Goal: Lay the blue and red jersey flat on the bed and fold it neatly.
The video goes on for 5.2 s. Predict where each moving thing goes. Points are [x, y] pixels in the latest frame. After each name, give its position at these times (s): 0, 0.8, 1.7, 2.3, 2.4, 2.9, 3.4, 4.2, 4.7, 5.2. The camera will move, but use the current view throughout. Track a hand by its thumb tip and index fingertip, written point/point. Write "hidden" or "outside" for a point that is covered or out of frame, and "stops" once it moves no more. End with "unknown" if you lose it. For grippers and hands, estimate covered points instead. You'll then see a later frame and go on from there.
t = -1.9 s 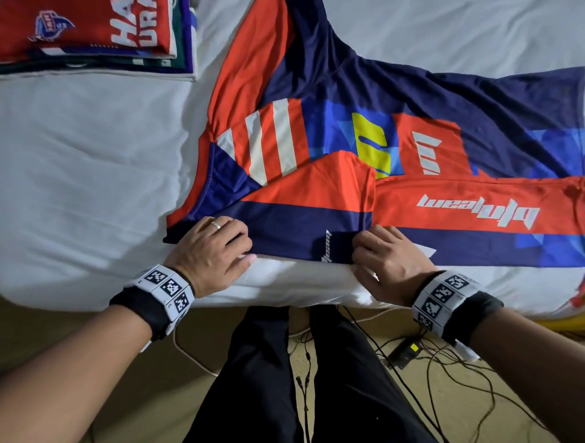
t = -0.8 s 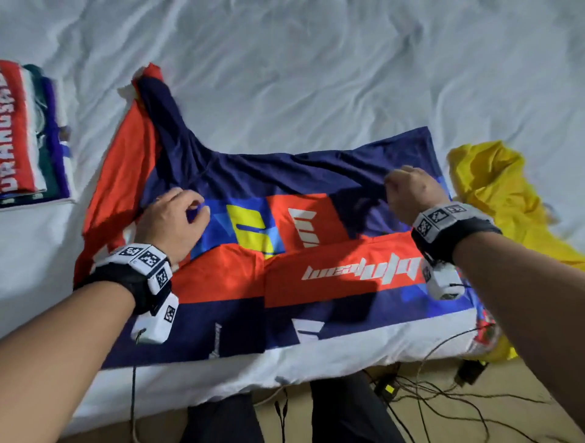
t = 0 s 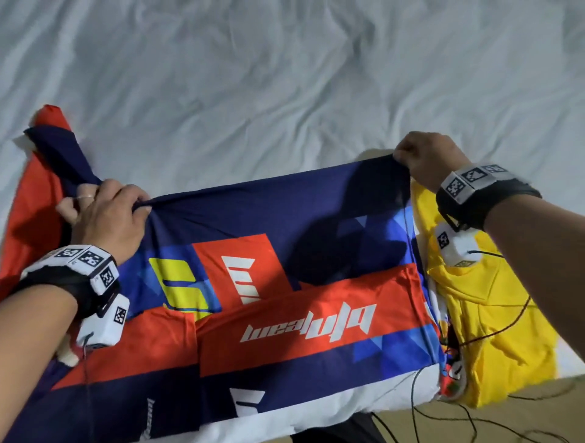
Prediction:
blue and red jersey: [210, 292] [209, 297] [199, 335] [211, 333] [211, 333] [209, 336] [207, 336] [188, 361] [100, 401] [170, 366]
left hand: [142, 207]/[141, 201] [125, 205]/[119, 205] [130, 347]/[134, 333] [203, 324]/[183, 277] [209, 329]/[187, 278] [219, 338]/[193, 279] [223, 342]/[201, 283] [40, 433]/[35, 383] outside outside
right hand: [399, 153]/[398, 154] [380, 168]/[373, 161] [409, 310]/[408, 302] [389, 227]/[404, 233] [401, 219]/[407, 229] [321, 278]/[325, 259] [368, 286]/[389, 248] [96, 274]/[127, 250] outside [111, 429]/[141, 416]

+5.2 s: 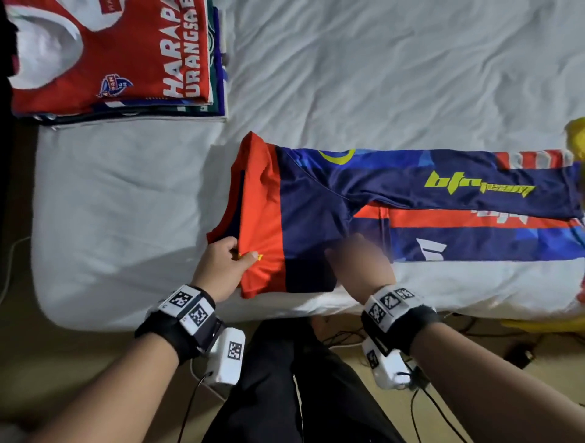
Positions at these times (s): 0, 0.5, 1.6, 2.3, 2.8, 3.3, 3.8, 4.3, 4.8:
blue and red jersey: [388, 206] [390, 212] [357, 188] [345, 207] [367, 196] [378, 204] [391, 197] [379, 197] [384, 187]
left hand: [257, 254]/[245, 261] [234, 253]/[225, 265] [219, 147]/[220, 143] [232, 145]/[229, 147] [248, 205]/[251, 165] [248, 199]/[246, 157] [261, 166]/[256, 172] [253, 145]/[247, 150] [284, 169]/[282, 141]
right hand: [329, 249]/[345, 249] [336, 269]/[354, 260] [250, 223]/[255, 220] [326, 149]/[326, 149] [270, 265]/[275, 229] [245, 289]/[262, 276] [350, 187]/[343, 193] [376, 149]/[365, 154] [349, 157]/[357, 141]

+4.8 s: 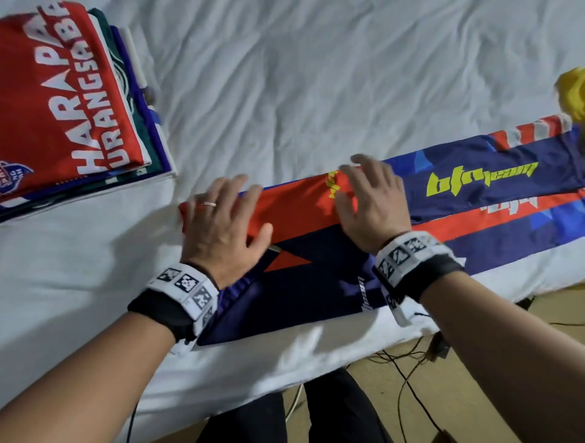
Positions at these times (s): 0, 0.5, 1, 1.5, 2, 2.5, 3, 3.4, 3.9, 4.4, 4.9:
blue and red jersey: [393, 224] [392, 225] [411, 222] [421, 223] [446, 217] [477, 227] [341, 271] [284, 269] [298, 253] [307, 249] [309, 253]
left hand: [267, 227]/[254, 190] [282, 237]/[263, 188] [414, 241]/[395, 218] [573, 265]/[559, 241] [584, 237]/outside outside/[575, 232] [354, 322]/[357, 327] [227, 339]/[224, 351] [244, 264]/[222, 228] [264, 260]/[217, 222] [247, 247]/[218, 207]
right hand: [340, 191]/[343, 167] [346, 255]/[346, 214] [515, 193]/[509, 187] [559, 140]/[537, 123] [560, 137]/[553, 130] [553, 116]/[551, 113] [321, 185]/[317, 175] [206, 208]/[203, 181] [323, 199]/[324, 183] [358, 240]/[358, 198] [370, 213]/[364, 180]

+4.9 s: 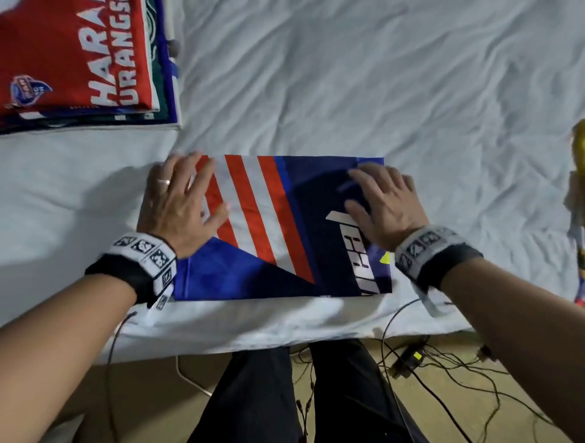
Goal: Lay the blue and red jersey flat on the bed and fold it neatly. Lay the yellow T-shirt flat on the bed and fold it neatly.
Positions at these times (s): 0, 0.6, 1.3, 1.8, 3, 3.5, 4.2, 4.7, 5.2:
blue and red jersey: [283, 228] [287, 218] [293, 228] [293, 230] [61, 78] [87, 63] [97, 70] [99, 67] [85, 13]
left hand: [227, 208]/[210, 165] [216, 166]/[202, 168] [220, 315]/[230, 302] [231, 250]/[190, 259] outside outside outside outside [23, 87]/[49, 74]
right hand: [349, 205]/[352, 173] [363, 172]/[376, 163] [391, 280]/[379, 264] [373, 233]/[392, 218] [6, 9]/outside outside [37, 15]/outside [74, 76]/[91, 14] [260, 197]/[276, 183]

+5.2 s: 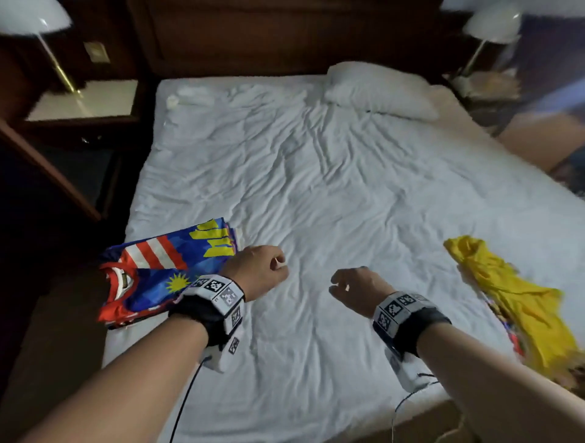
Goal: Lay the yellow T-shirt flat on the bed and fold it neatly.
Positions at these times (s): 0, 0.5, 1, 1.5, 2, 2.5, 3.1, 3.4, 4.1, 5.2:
yellow T-shirt: [516, 297] [516, 297] [516, 297] [516, 297] [491, 294] [486, 299] [545, 240] [532, 189] outside [478, 38]
left hand: [288, 268]/[282, 266] outside/[581, 342] outside/[584, 300] [554, 265]/[542, 259] [499, 261]/[494, 254] [488, 261]/[485, 260] outside outside outside outside
right hand: [331, 287]/[332, 285] outside outside [575, 309]/[579, 320] [519, 289]/[511, 275] [528, 279]/[522, 277] outside outside outside outside

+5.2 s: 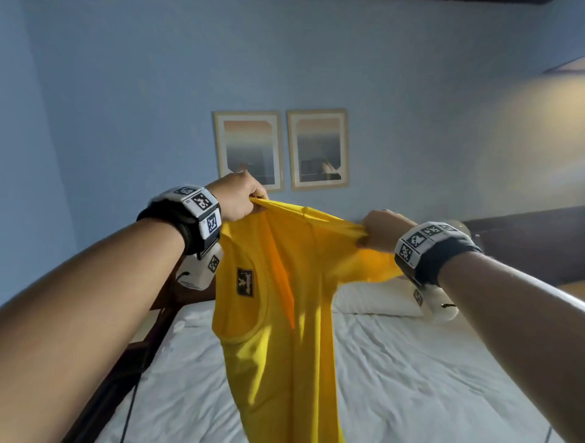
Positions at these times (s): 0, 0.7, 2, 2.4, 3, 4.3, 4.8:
yellow T-shirt: [283, 315] [301, 351] [271, 351] [330, 358] [358, 391] [307, 405] [310, 330]
left hand: [254, 200]/[268, 210] [272, 251]/[274, 259] [235, 268]/[233, 258] [293, 268]/[284, 274] [327, 259]/[308, 273] [233, 348]/[230, 348] [235, 288]/[239, 287]
right hand: [358, 237]/[368, 241] [320, 258]/[331, 262] [299, 233]/[290, 240] [286, 235]/[297, 240] [388, 323]/[395, 328] [409, 350]/[404, 354] [386, 289]/[381, 294]

